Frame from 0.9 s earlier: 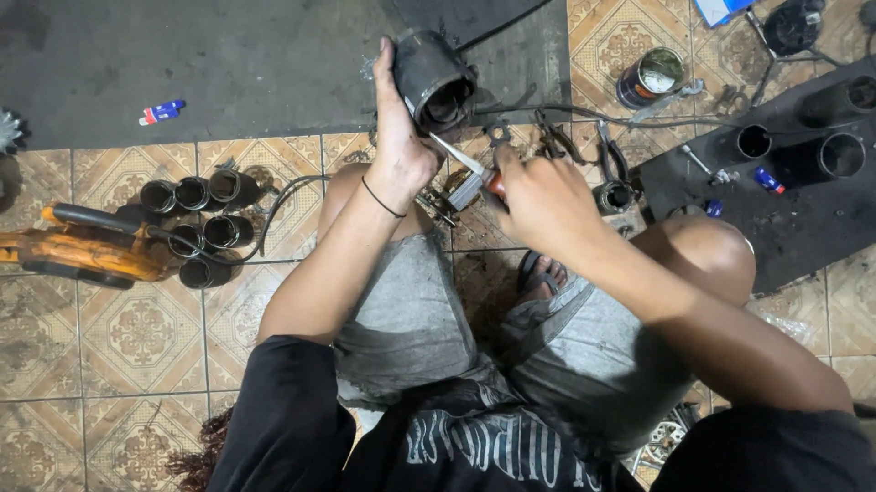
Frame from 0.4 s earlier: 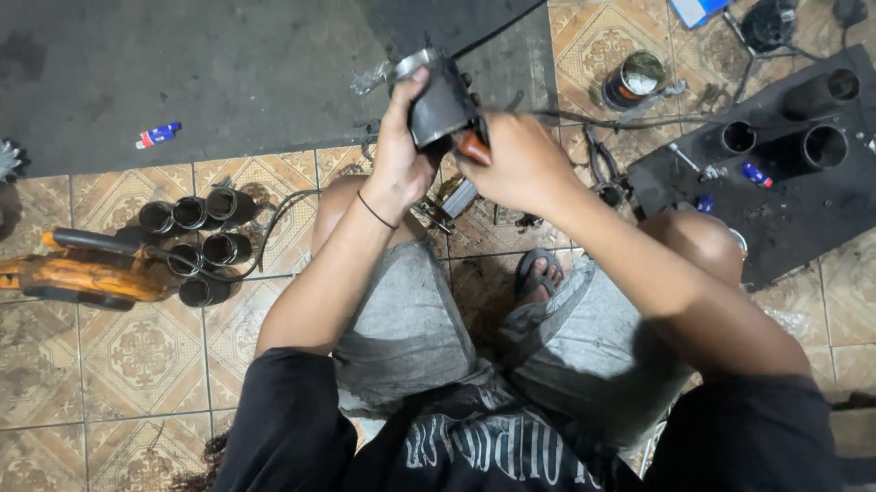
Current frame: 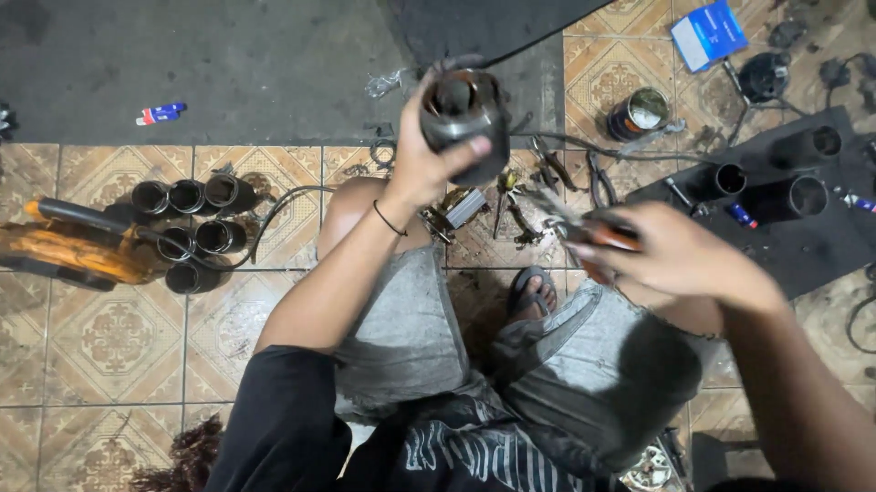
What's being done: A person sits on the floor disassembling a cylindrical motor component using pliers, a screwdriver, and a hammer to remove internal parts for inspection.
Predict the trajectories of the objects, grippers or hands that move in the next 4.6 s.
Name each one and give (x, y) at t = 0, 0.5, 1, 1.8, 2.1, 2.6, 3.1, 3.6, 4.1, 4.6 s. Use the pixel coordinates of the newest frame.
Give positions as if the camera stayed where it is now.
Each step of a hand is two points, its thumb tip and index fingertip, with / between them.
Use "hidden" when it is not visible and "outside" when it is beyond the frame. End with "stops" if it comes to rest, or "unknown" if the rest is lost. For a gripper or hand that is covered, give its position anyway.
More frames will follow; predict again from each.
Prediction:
dark cylindrical motor housing: (465, 126) (513, 162) (527, 176) (524, 178) (521, 184) (515, 188) (499, 170) (494, 174) (497, 172) (467, 134)
orange-handled needle-nose pliers: (591, 230) (639, 178) (665, 127) (595, 182) (583, 184) (675, 158) (666, 176) (585, 159) (572, 200) (650, 172)
left hand: (489, 148)/(474, 73) (532, 209)/(520, 112) (528, 225)/(533, 123) (531, 227)/(541, 135) (528, 234)/(538, 150) (519, 230)/(526, 168) (505, 215)/(508, 148) (499, 216)/(511, 161) (503, 219)/(517, 144) (488, 151)/(474, 109)
right hand: (592, 250)/(593, 251) (667, 201)/(676, 206) (677, 141)/(681, 132) (589, 207)/(604, 190) (568, 206)/(591, 193) (660, 214)/(655, 202) (670, 206)/(668, 206) (581, 186)/(598, 172) (571, 217)/(591, 205) (643, 200)/(652, 191)

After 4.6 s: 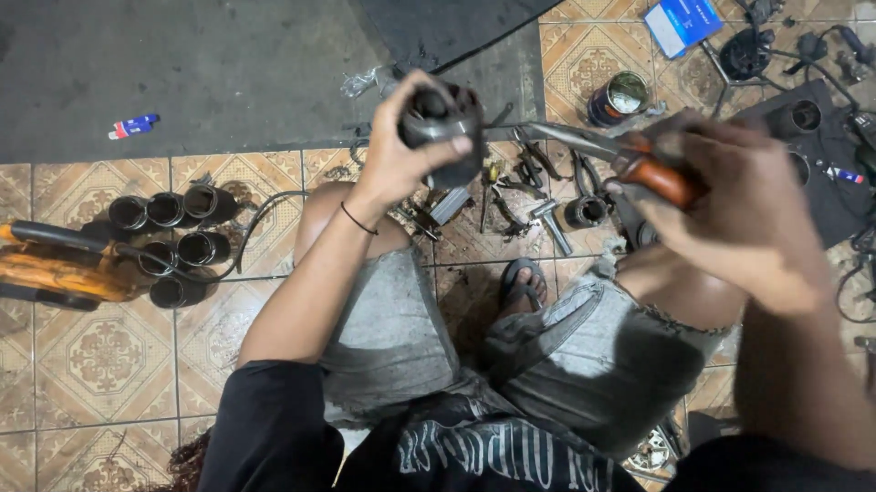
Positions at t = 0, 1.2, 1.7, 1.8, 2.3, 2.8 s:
dark cylindrical motor housing: (443, 133) (448, 120) (403, 96) (409, 98) (437, 117) (400, 94)
orange-handled needle-nose pliers: (630, 160) (472, 183) (464, 207) (478, 208) (493, 186) (460, 244)
left hand: (466, 149)/(449, 108) (433, 89)/(442, 81) (377, 57)/(398, 53) (383, 61)/(403, 57) (420, 81)/(440, 75) (371, 51)/(394, 43)
right hand: (625, 189)/(634, 179) (473, 159)/(464, 176) (458, 219)/(486, 245) (487, 223)/(493, 234) (486, 193)/(507, 219) (482, 259)/(481, 256)

